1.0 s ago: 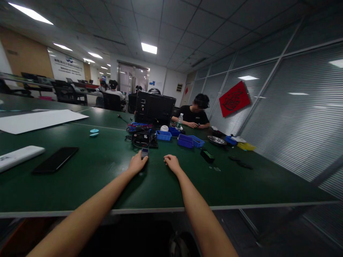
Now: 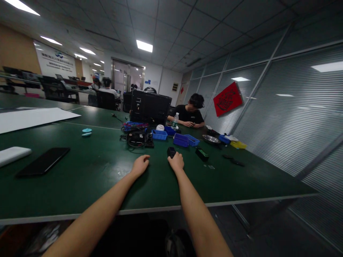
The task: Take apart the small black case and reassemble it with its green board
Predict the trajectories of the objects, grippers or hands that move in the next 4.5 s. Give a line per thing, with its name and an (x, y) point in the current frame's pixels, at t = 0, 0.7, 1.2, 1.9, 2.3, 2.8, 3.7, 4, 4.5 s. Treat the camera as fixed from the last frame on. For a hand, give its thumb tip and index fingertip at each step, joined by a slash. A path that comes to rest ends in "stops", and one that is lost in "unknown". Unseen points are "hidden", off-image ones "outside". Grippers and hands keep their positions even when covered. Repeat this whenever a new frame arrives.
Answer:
small black case: (171, 152) (166, 148) (162, 152) (155, 158) (154, 158) (154, 158) (154, 159) (154, 160) (155, 163)
green circuit board with small screen: hidden hidden (174, 152) (171, 152) (169, 153) (170, 153) (167, 155) (163, 154) (164, 152)
left hand: (147, 161)/(150, 156) (148, 161)/(150, 158) (148, 161)/(151, 158) (152, 161)/(152, 153) (153, 163)/(154, 157) (154, 164)/(154, 158) (151, 161)/(150, 154) (152, 165)/(150, 157) (152, 166)/(149, 152)
right hand: (169, 156)/(175, 154) (172, 149)/(168, 149) unknown

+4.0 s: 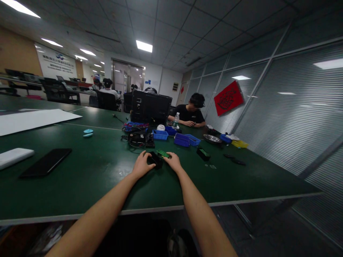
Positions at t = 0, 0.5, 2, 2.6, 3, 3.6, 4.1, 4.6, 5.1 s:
small black case: (155, 160) (156, 163) (156, 162) (155, 162) (168, 155) (164, 155) (172, 154) (165, 157) (156, 159)
green circuit board with small screen: (163, 154) (165, 152) (156, 158) (155, 158) (170, 152) hidden hidden hidden hidden
left hand: (153, 165)/(151, 157) (153, 167)/(150, 152) stops
right hand: (164, 158)/(166, 153) (166, 155)/(168, 151) (161, 159)/(161, 154) (161, 160)/(160, 153) (171, 155)/(173, 153) (165, 160)/(167, 153) (171, 158)/(175, 153) (172, 151)/(171, 152) (162, 156)/(161, 155)

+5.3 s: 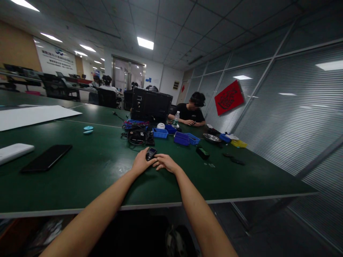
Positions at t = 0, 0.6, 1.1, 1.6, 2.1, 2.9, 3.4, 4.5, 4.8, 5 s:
small black case: (151, 154) (143, 152) (96, 145) (80, 145) (120, 149) (156, 153) (174, 150) (157, 159) stops
left hand: (155, 159)/(149, 148) (142, 158)/(140, 151) (100, 150)/(93, 148) (84, 146)/(73, 146) (122, 151)/(115, 149) (151, 160)/(154, 153) (150, 160)/(152, 152) (150, 157)/(150, 149) (153, 160)/(154, 153) (152, 160)/(154, 153)
right hand: (157, 159)/(155, 156) (162, 156)/(161, 155) (162, 156)/(161, 155) (161, 156)/(160, 155) (161, 157)/(159, 156) (154, 158)/(159, 149) (172, 154)/(177, 153) (171, 150)/(170, 152) (175, 155)/(178, 149) (174, 153)/(176, 150)

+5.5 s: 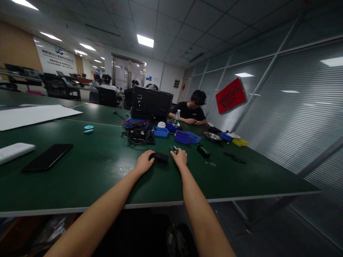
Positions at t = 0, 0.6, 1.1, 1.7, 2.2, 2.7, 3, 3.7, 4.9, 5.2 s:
small black case: (159, 158) (159, 158) (160, 158) (159, 159) (156, 160) (157, 157) (157, 157) (156, 158) (167, 151) (168, 151)
green circuit board with small screen: (175, 150) (173, 152) (173, 151) (172, 151) (172, 151) (164, 145) (158, 150) (156, 154) hidden hidden
left hand: (153, 159)/(155, 153) (153, 159)/(155, 153) (152, 159)/(154, 153) (151, 158)/(153, 156) (154, 157)/(151, 147) (151, 161)/(149, 146) (150, 160)/(149, 146) (149, 159)/(149, 146) stops
right hand: (173, 152)/(177, 150) (178, 151)/(177, 152) (172, 153)/(176, 150) (171, 153)/(175, 150) (173, 153)/(177, 151) (168, 150)/(169, 145) (163, 155)/(162, 148) (162, 154)/(163, 148) (168, 156)/(171, 150) (170, 156)/(173, 150)

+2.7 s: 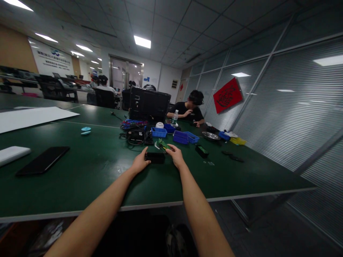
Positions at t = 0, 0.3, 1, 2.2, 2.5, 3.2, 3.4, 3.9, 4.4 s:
small black case: (155, 158) (155, 158) (155, 158) (166, 151) (167, 151) (157, 155) (152, 153) stops
green circuit board with small screen: (162, 145) (157, 151) (154, 154) hidden hidden hidden hidden hidden hidden
right hand: (166, 150)/(167, 145) (161, 155)/(161, 149) (160, 155)/(161, 148) (166, 156)/(170, 150) (168, 156)/(171, 150) (165, 150)/(163, 152) (161, 152)/(159, 151) (160, 155)/(158, 153) (161, 155)/(159, 152)

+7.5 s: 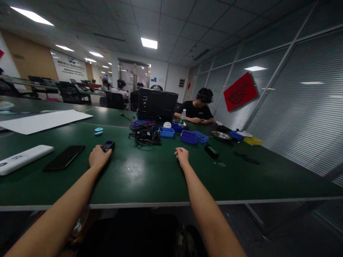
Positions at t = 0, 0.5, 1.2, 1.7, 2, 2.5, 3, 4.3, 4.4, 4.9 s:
small black case: (108, 146) (141, 150) (168, 150) (181, 146) (172, 147) (165, 154) (164, 158) stops
left hand: (111, 149)/(102, 147) (144, 154)/(137, 149) (160, 162)/(161, 155) (159, 162)/(161, 157) (159, 161)/(160, 157) (156, 159)/(158, 155) (160, 157)/(159, 152) (160, 157)/(159, 152) (160, 157)/(159, 152) (156, 159)/(159, 152)
right hand: (177, 150)/(175, 149) (176, 150)/(174, 149) (169, 153)/(174, 148) (180, 148)/(186, 147) (176, 146)/(176, 146) (166, 155)/(169, 150) (176, 152)/(178, 148) (183, 150)/(185, 150) (180, 152)/(186, 149) (182, 155)/(185, 152)

